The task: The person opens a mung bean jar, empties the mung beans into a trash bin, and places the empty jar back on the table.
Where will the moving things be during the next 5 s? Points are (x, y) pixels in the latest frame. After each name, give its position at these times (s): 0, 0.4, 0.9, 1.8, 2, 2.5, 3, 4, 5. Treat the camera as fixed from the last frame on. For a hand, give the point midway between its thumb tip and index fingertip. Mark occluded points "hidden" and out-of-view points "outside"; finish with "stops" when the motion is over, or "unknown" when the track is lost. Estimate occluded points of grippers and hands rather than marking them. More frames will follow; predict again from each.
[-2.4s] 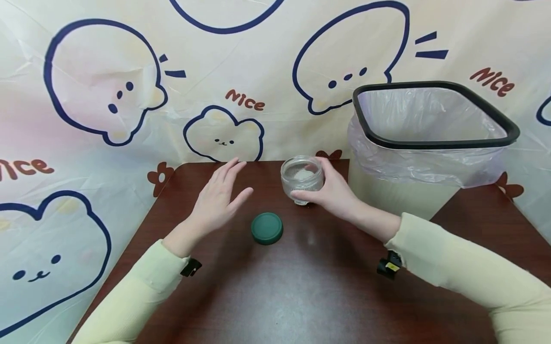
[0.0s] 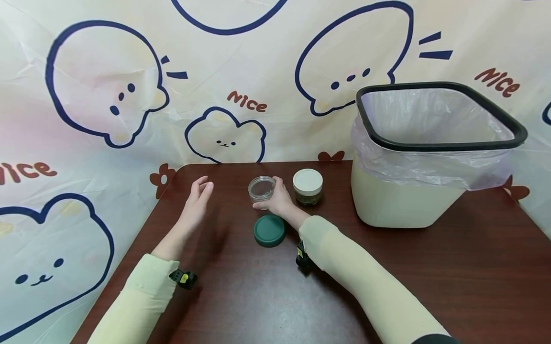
clear jar of mung beans: (308, 195) (308, 195) (308, 195) (308, 194) (308, 194) (307, 194) (308, 194) (331, 202) (336, 208)
white jar lid: (307, 181) (307, 181) (307, 181) (308, 181) (307, 181) (308, 181) (307, 183) (323, 192) (325, 203)
left hand: (204, 179) (208, 175) (226, 169) (275, 164) (278, 162) (275, 155) (281, 155) (315, 179) (320, 197)
right hand: (258, 190) (263, 187) (289, 178) (309, 187) (308, 188) (303, 187) (303, 189) (318, 199) (323, 210)

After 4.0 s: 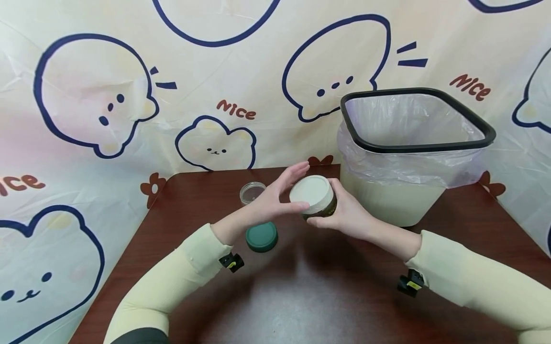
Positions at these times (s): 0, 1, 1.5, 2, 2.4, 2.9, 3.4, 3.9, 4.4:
left hand: (303, 181) (308, 199) (309, 201) (309, 201) (310, 197) (312, 195) (314, 197) (313, 194) (312, 190)
right hand: (308, 201) (312, 212) (312, 212) (312, 212) (312, 210) (313, 208) stops

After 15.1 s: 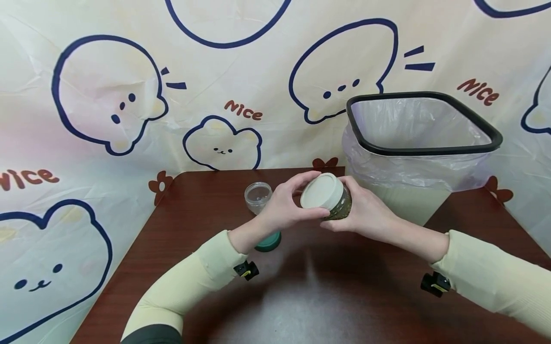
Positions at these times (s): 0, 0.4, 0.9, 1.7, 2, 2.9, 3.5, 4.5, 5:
white jar lid: (322, 193) (323, 193) (322, 194) (322, 194) (321, 195) (323, 196) (322, 193) (305, 172) (296, 184)
left hand: (317, 193) (316, 189) (319, 192) (317, 191) (317, 193) (316, 193) (318, 193) (304, 171) (295, 184)

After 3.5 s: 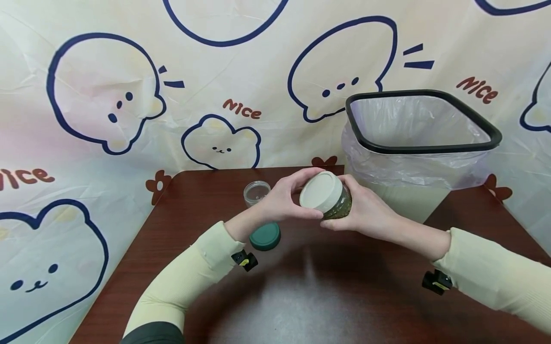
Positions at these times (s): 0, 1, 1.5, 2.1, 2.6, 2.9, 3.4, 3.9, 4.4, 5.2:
clear jar of mung beans: (334, 200) (332, 199) (338, 200) (343, 200) (347, 199) (351, 199) (363, 193) (393, 176) (429, 141) (487, 90)
white jar lid: (321, 192) (304, 170) (295, 183) (301, 219) (302, 229) stops
left hand: (318, 192) (303, 169) (294, 183) (298, 218) (298, 230) (298, 231) (299, 232) (308, 215) (327, 177) (369, 151)
right hand: (323, 203) (325, 201) (329, 203) (334, 202) (338, 201) (341, 201) (353, 192) (380, 175) (412, 139) (475, 80)

